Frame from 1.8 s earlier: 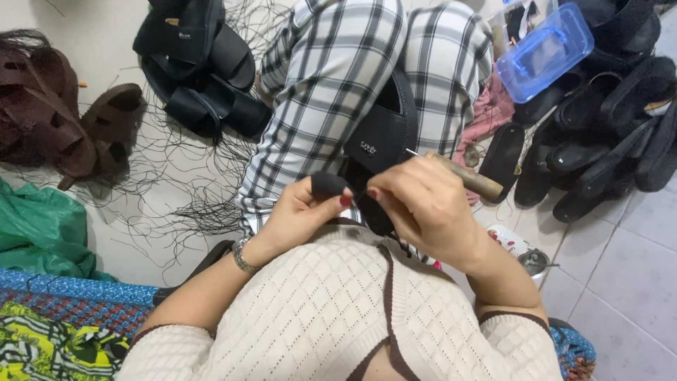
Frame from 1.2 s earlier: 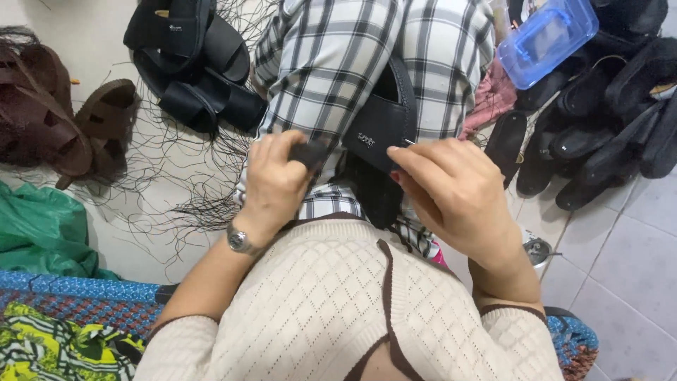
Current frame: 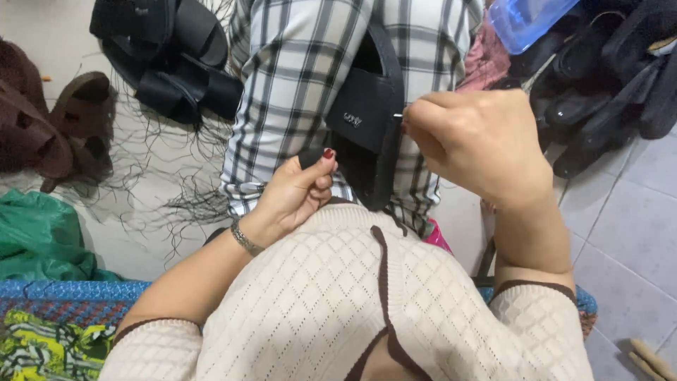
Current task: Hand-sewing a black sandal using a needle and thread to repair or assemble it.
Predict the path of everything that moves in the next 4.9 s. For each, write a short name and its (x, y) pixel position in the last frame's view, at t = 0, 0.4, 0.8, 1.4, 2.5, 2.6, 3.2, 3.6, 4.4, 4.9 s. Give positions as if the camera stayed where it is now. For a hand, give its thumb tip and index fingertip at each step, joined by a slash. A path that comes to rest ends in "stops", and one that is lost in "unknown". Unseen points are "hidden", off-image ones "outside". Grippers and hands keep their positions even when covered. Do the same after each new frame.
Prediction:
black slide sandal with white logo: (367, 119) (367, 122) (367, 127) (367, 127) (367, 127) (367, 127) (367, 127) (367, 127) (374, 129) (382, 126)
wooden-handled sewing awl: (402, 115) (433, 131) (474, 151) (491, 148) (593, 144) (463, 142) (479, 113) (446, 110) (446, 128) (440, 128)
black sewing thread: hidden hidden hidden (424, 141) (559, 115) (537, 116) (438, 121) (439, 95) hidden hidden
left hand: (333, 160)/(331, 163) (357, 159)/(338, 164) (326, 165)/(327, 143) (317, 159)/(312, 139) (274, 150)/(262, 119) (319, 168)/(312, 160) (325, 170)/(302, 154) (324, 209)/(300, 224) (370, 188)/(367, 75) (389, 186)/(375, 68)
right hand: (420, 108)/(433, 140) (440, 120)/(411, 122) (508, 175)/(488, 153) (441, 168)/(449, 157) (590, 123)/(569, 87) (472, 128)/(459, 102) (430, 105)/(433, 115) (398, 102)/(406, 111) (441, 138)/(414, 121) (455, 152)/(418, 111)

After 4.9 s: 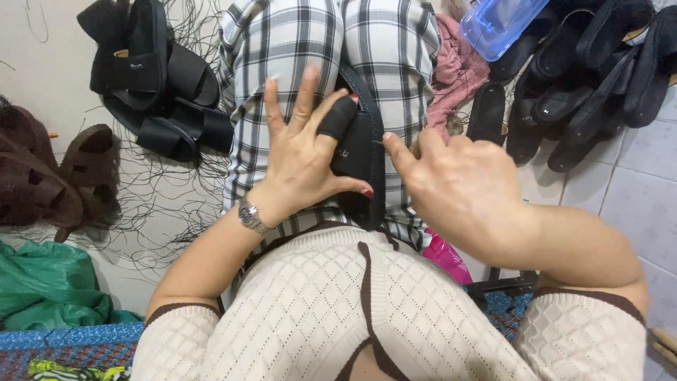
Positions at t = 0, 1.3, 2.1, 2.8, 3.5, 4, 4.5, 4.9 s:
wooden-handled sewing awl: (407, 146) (379, 140) hidden hidden (460, 182) (459, 202) (455, 161) (667, 147)
black sewing thread: hidden hidden hidden hidden (406, 169) (406, 184) (407, 165) (403, 156)
left hand: (375, 200)/(344, 95) (380, 199)/(345, 99) (299, 191)/(287, 188) (327, 181)/(325, 183) (288, 185)/(282, 168) (282, 183)/(276, 164) (286, 188)/(280, 171) (174, 183)/(165, 177)
right hand: (429, 165)/(389, 129) (398, 145)/(381, 134) (398, 150)/(386, 145) (392, 150)/(385, 144) (479, 200)/(476, 178) (429, 222)/(423, 227) (436, 154)/(426, 140) (664, 103)/(653, 103)

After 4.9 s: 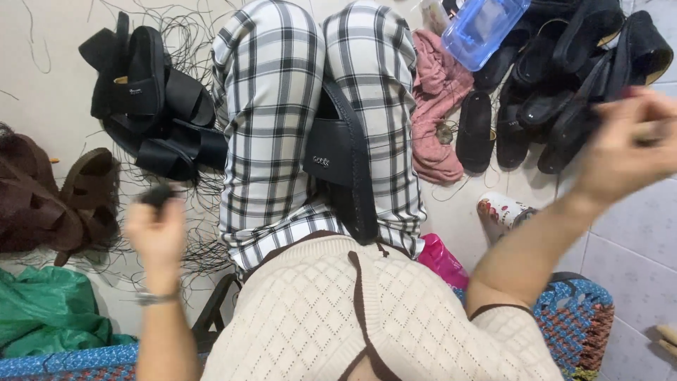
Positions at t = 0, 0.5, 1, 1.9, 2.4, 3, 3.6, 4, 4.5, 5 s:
black slide sandal with white logo: (340, 161) (340, 161) (340, 161) (340, 161) (340, 161) (347, 149) stops
wooden-handled sewing awl: (645, 138) (418, 153) (423, 143) (361, 185) (460, 153) (399, 151) (404, 158) (406, 155) (376, 155) (394, 151)
left hand: (175, 196)/(167, 191) (309, 215)/(296, 219) (310, 212)/(290, 218) (353, 224)/(328, 213) (196, 178)/(192, 184) (349, 205)/(333, 114) (364, 205)/(328, 117) (368, 204)/(332, 111) (372, 202)/(336, 113) (374, 200)/(326, 134)
right hand: (638, 97)/(628, 97) (382, 150)/(377, 149) (402, 138)/(397, 152) (351, 171)/(369, 122) (422, 165)/(426, 157) (410, 153)/(372, 141) (399, 168)/(371, 148) (412, 157)/(373, 142) (399, 171)/(373, 143) (396, 161)/(371, 145)

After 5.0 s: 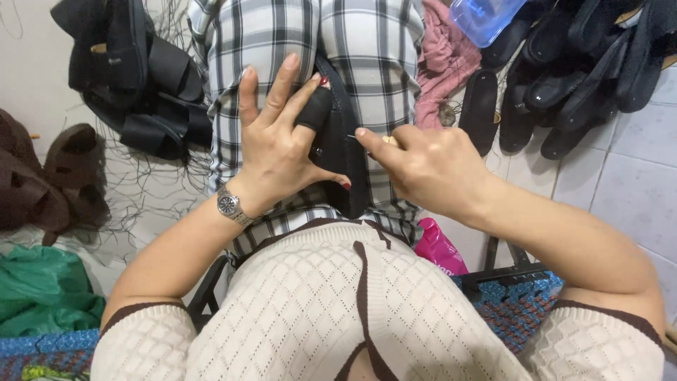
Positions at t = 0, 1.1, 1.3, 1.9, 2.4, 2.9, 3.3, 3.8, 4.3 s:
black slide sandal with white logo: (341, 140) (327, 139) (327, 139) (327, 139) (327, 140) (327, 142) (332, 145) stops
wooden-handled sewing awl: (387, 140) (364, 142) (445, 128) (412, 159) (357, 138) (388, 149) (399, 159) (451, 169) (448, 166)
left hand: (366, 190)/(315, 118) (280, 211)/(271, 201) (294, 216)/(307, 201) (303, 194)/(303, 187) (321, 175)/(318, 168) (332, 182)/(328, 172) (288, 186)/(283, 166) (268, 183)/(267, 162) (287, 185)/(287, 166)
right hand: (389, 150)/(363, 132) (373, 154)/(370, 138) (360, 153)/(356, 133) (314, 180)/(314, 179) (375, 153)/(366, 139) (396, 161)/(373, 150) (446, 165)/(381, 153) (407, 172)/(398, 158) (416, 181)/(416, 187)

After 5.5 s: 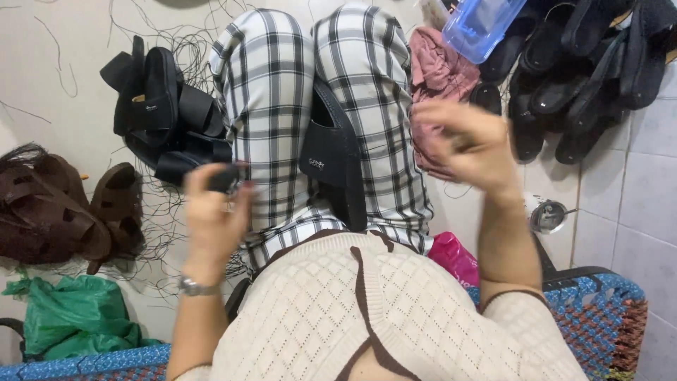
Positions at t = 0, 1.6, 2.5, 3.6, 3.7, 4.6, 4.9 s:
wooden-handled sewing awl: (457, 140) hidden (383, 153) (375, 144) (354, 143) (389, 153) (390, 156)
left hand: (244, 183)/(240, 188) (197, 181)/(178, 210) (369, 190)/(327, 131) (364, 192)/(323, 107) (365, 192)/(323, 107) (313, 219)/(317, 206) (311, 202)/(309, 204)
right hand: (418, 140)/(412, 123) (414, 135)/(398, 127) (399, 161)/(359, 134) (367, 158)/(355, 142) (364, 159)/(351, 142) (319, 207)/(316, 188) (353, 152)/(336, 148)

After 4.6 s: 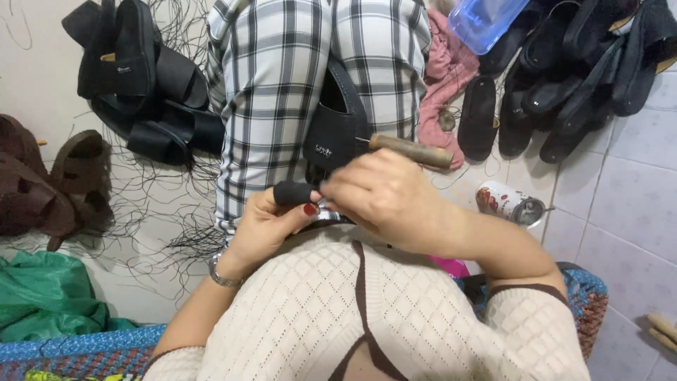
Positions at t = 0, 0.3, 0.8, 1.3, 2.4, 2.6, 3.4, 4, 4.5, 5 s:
black slide sandal with white logo: (336, 132) (336, 132) (336, 132) (336, 132) (336, 132) (336, 132) (336, 132) (345, 141) (347, 142) (349, 144)
wooden-handled sewing awl: (408, 150) (409, 153) (411, 157) (413, 162) (453, 144) (426, 157) (472, 109) (403, 136) (408, 137) (388, 135)
black sewing thread: hidden hidden hidden hidden hidden (380, 149) (477, 97) hidden hidden hidden
left hand: (314, 211)/(318, 197) (310, 191)/(308, 194) (319, 178)/(314, 179) (266, 183)/(257, 168) (295, 190)/(276, 172) (300, 218)/(297, 224) (188, 186)/(180, 190) (352, 195)/(328, 98) (358, 197)/(326, 109) (366, 196)/(320, 134)
right hand: (328, 203)/(326, 182) (367, 145)/(349, 139) (417, 165)/(381, 140) (379, 163)/(377, 160) (459, 120)/(433, 109) (388, 163)/(388, 158) (455, 131)/(461, 108) (399, 151)/(375, 128) (404, 148)/(379, 126) (397, 155)/(375, 126)

